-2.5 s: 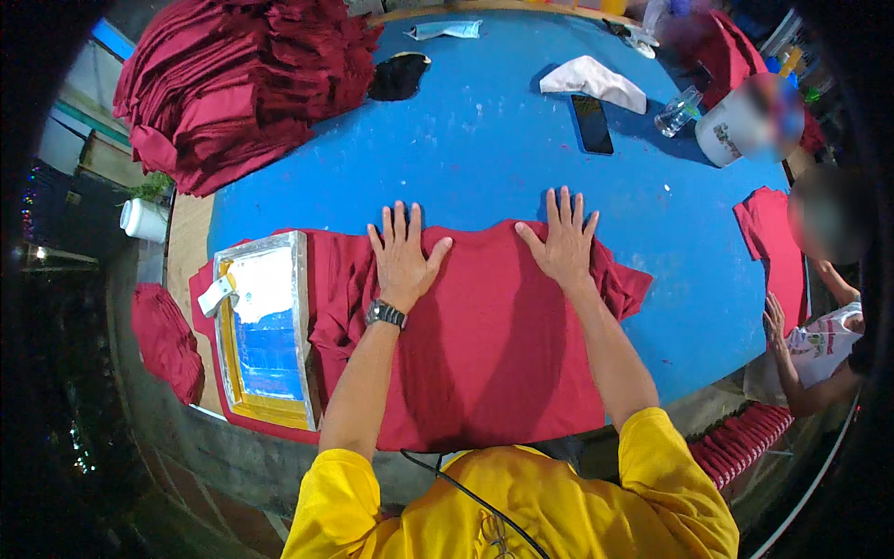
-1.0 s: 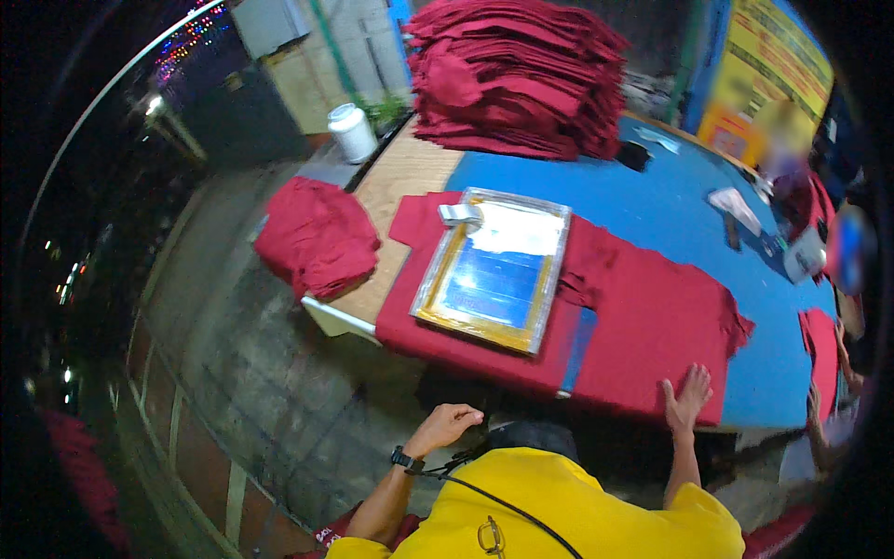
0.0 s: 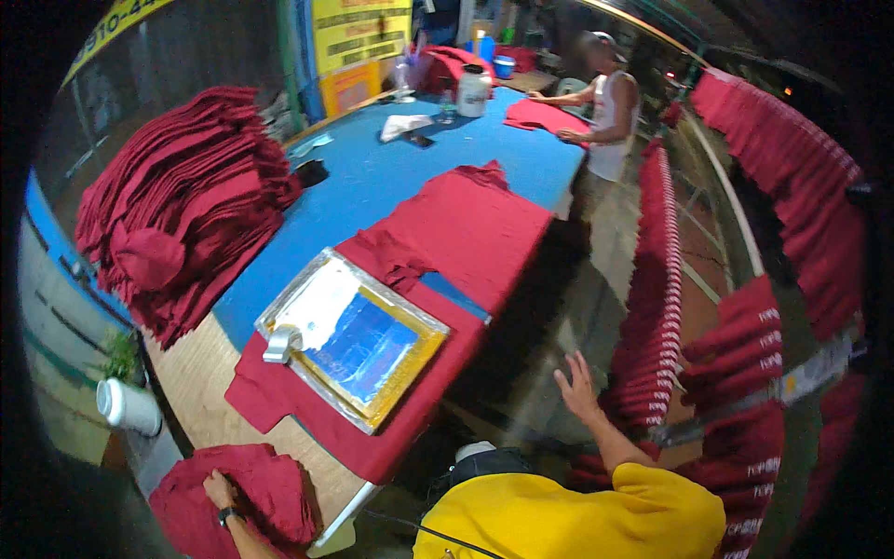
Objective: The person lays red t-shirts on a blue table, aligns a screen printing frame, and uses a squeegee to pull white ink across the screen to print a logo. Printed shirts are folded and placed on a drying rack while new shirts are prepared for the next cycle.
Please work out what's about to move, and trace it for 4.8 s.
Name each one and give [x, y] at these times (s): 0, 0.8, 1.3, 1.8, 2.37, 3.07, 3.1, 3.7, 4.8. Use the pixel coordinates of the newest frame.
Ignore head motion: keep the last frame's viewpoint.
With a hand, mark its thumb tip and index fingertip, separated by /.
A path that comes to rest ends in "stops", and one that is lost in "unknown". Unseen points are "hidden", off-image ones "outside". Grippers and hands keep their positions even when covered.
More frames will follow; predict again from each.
red t-shirt: [235, 496] [232, 472] [493, 414] [564, 261] [602, 175] [607, 156] [607, 155] [603, 160] [533, 167]
left hand: [215, 469]/[218, 476] [296, 503]/[269, 508] [487, 393]/[477, 393] [558, 258]/[563, 260] [587, 195]/[577, 187] [587, 160]/[581, 161] [588, 158]/[583, 160] [584, 162]/[582, 161] [476, 160]/[469, 165]
right hand: [557, 374]/[568, 356] [569, 403]/[575, 399] [537, 339]/[532, 339] [570, 268]/[568, 255] [610, 163]/[606, 160] [613, 145]/[608, 132] [613, 145]/[609, 132] [622, 142]/[619, 140] [517, 133]/[519, 130]

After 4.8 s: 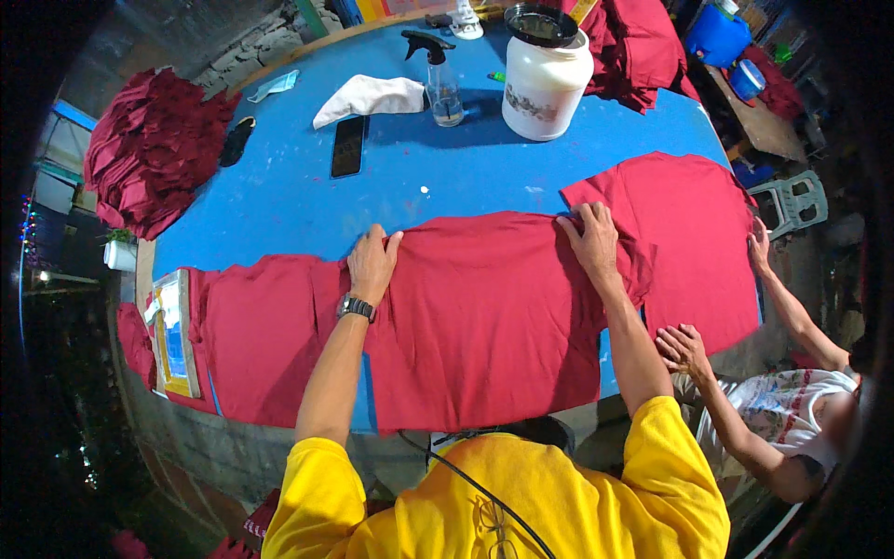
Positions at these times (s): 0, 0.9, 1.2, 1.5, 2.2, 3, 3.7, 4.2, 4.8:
left hand: [398, 234]/[381, 235] [387, 403]/[380, 405] [390, 412]/[380, 408] [476, 336]/[466, 300] [461, 262]/[431, 222] [280, 468]/[276, 459] [225, 450]/[225, 445] [158, 360]/[154, 351] [161, 313]/[163, 304]
right hand: [564, 219]/[579, 215] [614, 369]/[619, 386] [602, 378]/[619, 373] [476, 322]/[486, 285] [521, 229]/[551, 194] [296, 346]/[302, 309] [283, 265]/[312, 233] [205, 327]/[212, 313] [207, 319]/[215, 310]

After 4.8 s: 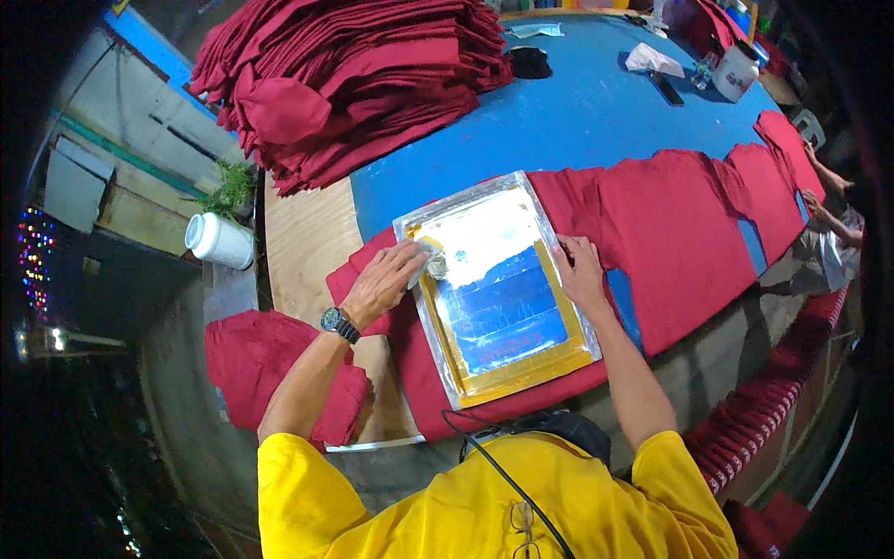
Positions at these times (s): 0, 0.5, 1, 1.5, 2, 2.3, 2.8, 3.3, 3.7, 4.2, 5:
screen printing frame: [494, 289] [497, 287] [497, 285] [497, 284] [498, 284] [495, 286] [498, 290] [504, 285] [602, 295] [690, 295] [677, 244]
small squeegee: [420, 263] [477, 237] [449, 245] [476, 232] [445, 245] [417, 257] [406, 271] [414, 269] [508, 254] [624, 267] [619, 221]
left hand: [399, 282]/[424, 254] [456, 250]/[487, 226] [422, 258]/[455, 239] [444, 246]/[482, 226] [411, 264]/[451, 242] [395, 272]/[420, 248] [407, 278]/[405, 257] [408, 279]/[408, 257] [505, 263]/[499, 238] [624, 273]/[612, 253] [620, 230]/[606, 215]
right hand: [556, 248]/[560, 236] [553, 250]/[557, 240] [553, 251]/[557, 241] [552, 251]/[556, 242] [553, 251]/[557, 241] [552, 250]/[557, 241] [560, 271]/[569, 266] [566, 263]/[565, 256] [668, 292]/[659, 283] [729, 290]/[717, 286] [712, 239]/[702, 238]

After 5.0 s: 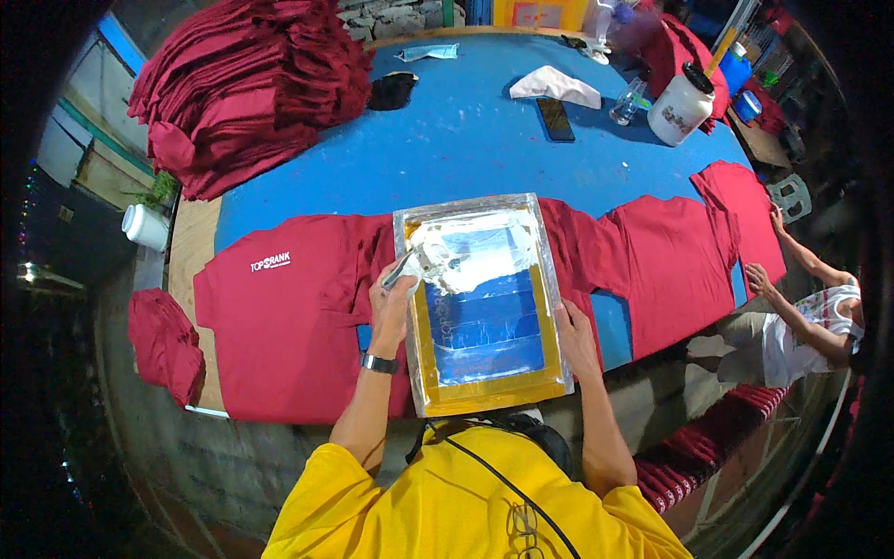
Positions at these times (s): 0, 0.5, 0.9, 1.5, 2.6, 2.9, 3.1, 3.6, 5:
small squeegee: [404, 268] [410, 265] [422, 235] [498, 237] [455, 249] [507, 239] [473, 243] [416, 254] [405, 254]
left hand: [412, 277]/[409, 257] [415, 277]/[407, 255] [431, 254]/[422, 236] [500, 259]/[514, 230] [444, 265]/[464, 242] [469, 254]/[512, 239] [435, 262]/[481, 244] [385, 269]/[422, 251] [398, 261]/[403, 242]

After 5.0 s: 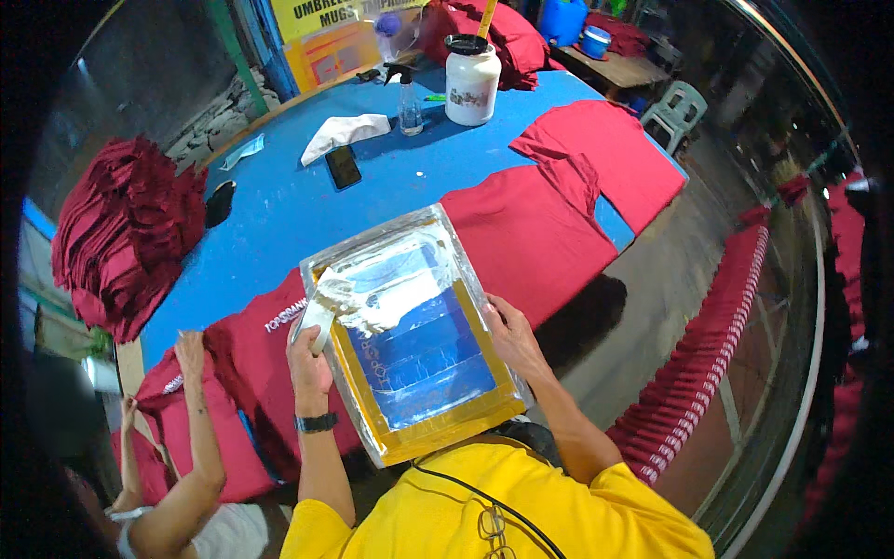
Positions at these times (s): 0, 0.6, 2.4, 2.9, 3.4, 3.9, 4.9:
screen printing frame: [415, 333] [408, 332] [403, 336] [405, 327] [469, 275] stops
small squeegee: [317, 319] [321, 325] [319, 339] [320, 332] [391, 266] [393, 267] [409, 260]
left hand: [313, 328]/[312, 308] [321, 336]/[316, 318] [327, 348]/[318, 334] [321, 342]/[317, 327] [397, 273]/[391, 261] [399, 272]/[394, 259] [414, 270]/[410, 246]
right hand: [487, 305]/[482, 298] [475, 302]/[470, 294] [466, 278]/[465, 265] [482, 311]/[478, 298] [544, 260]/[539, 252] [543, 262]/[539, 251] [534, 259]/[533, 247]

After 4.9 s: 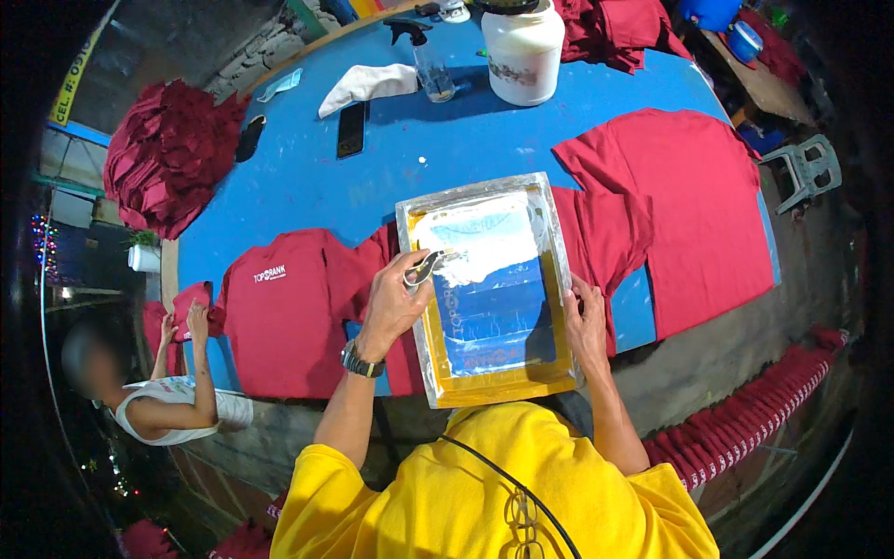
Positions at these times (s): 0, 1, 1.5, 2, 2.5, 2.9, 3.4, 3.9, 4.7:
small squeegee: [423, 268] [438, 286] [442, 286] [454, 269] [496, 225] [501, 222] [428, 249] [507, 221] [420, 247]
left hand: [426, 281]/[428, 251] [425, 308]/[446, 279] [426, 314]/[450, 283] [428, 302]/[458, 271] [468, 250]/[504, 229] [466, 244]/[505, 225] [397, 266]/[434, 244] [468, 245]/[513, 226] [391, 266]/[428, 241]

